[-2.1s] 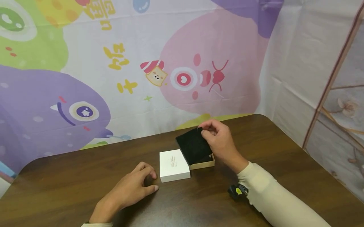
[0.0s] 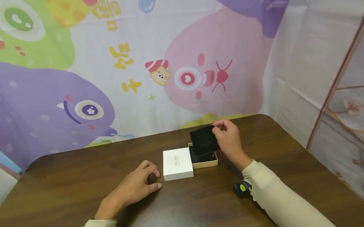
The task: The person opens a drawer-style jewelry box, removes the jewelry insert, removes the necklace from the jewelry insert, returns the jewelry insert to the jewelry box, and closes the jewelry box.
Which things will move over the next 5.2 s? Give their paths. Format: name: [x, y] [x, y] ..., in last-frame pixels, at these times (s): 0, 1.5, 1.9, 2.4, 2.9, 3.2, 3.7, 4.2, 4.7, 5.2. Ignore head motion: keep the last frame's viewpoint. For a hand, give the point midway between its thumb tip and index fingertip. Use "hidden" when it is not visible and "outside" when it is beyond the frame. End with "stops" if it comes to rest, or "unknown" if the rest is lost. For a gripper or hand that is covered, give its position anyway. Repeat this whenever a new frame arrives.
black jewelry insert: [205, 140] [203, 145] [202, 147] [201, 148] [201, 149] [201, 149] [202, 150] [202, 151] stops
right hand: [211, 127] [207, 131] [206, 132] [203, 134] [203, 135] [204, 136] [205, 139] [206, 140] [206, 142] [206, 144]

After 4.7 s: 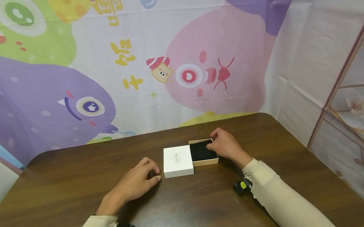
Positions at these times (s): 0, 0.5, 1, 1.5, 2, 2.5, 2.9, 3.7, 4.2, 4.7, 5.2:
black jewelry insert: [202, 151] [202, 151] [203, 152] [203, 152] [204, 154] [206, 158] stops
tan jewelry box drawer: [204, 154] [204, 154] [204, 154] [204, 155] [205, 156] [207, 160] stops

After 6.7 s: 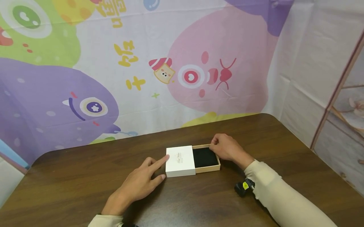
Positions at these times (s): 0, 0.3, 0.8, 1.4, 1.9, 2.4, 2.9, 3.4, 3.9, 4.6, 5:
black jewelry insert: [205, 158] [205, 157] [202, 158] [201, 158] [200, 158] [199, 158] [199, 158] [198, 158] [197, 158] stops
tan jewelry box drawer: [206, 160] [206, 159] [203, 160] [202, 160] [201, 160] [201, 160] [200, 160] [199, 160] [198, 160] stops
right hand: [209, 145] [209, 144] [205, 145] [202, 146] [201, 146] [200, 147] [200, 147] [198, 148] [198, 148] [195, 148] [194, 149]

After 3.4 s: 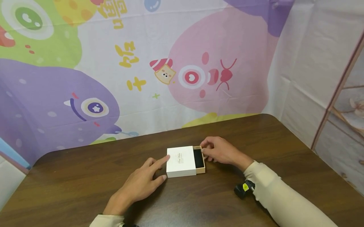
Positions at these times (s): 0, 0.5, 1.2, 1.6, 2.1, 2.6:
right hand: [199, 148] [198, 148] [196, 149] [194, 150] [194, 150] [192, 152]

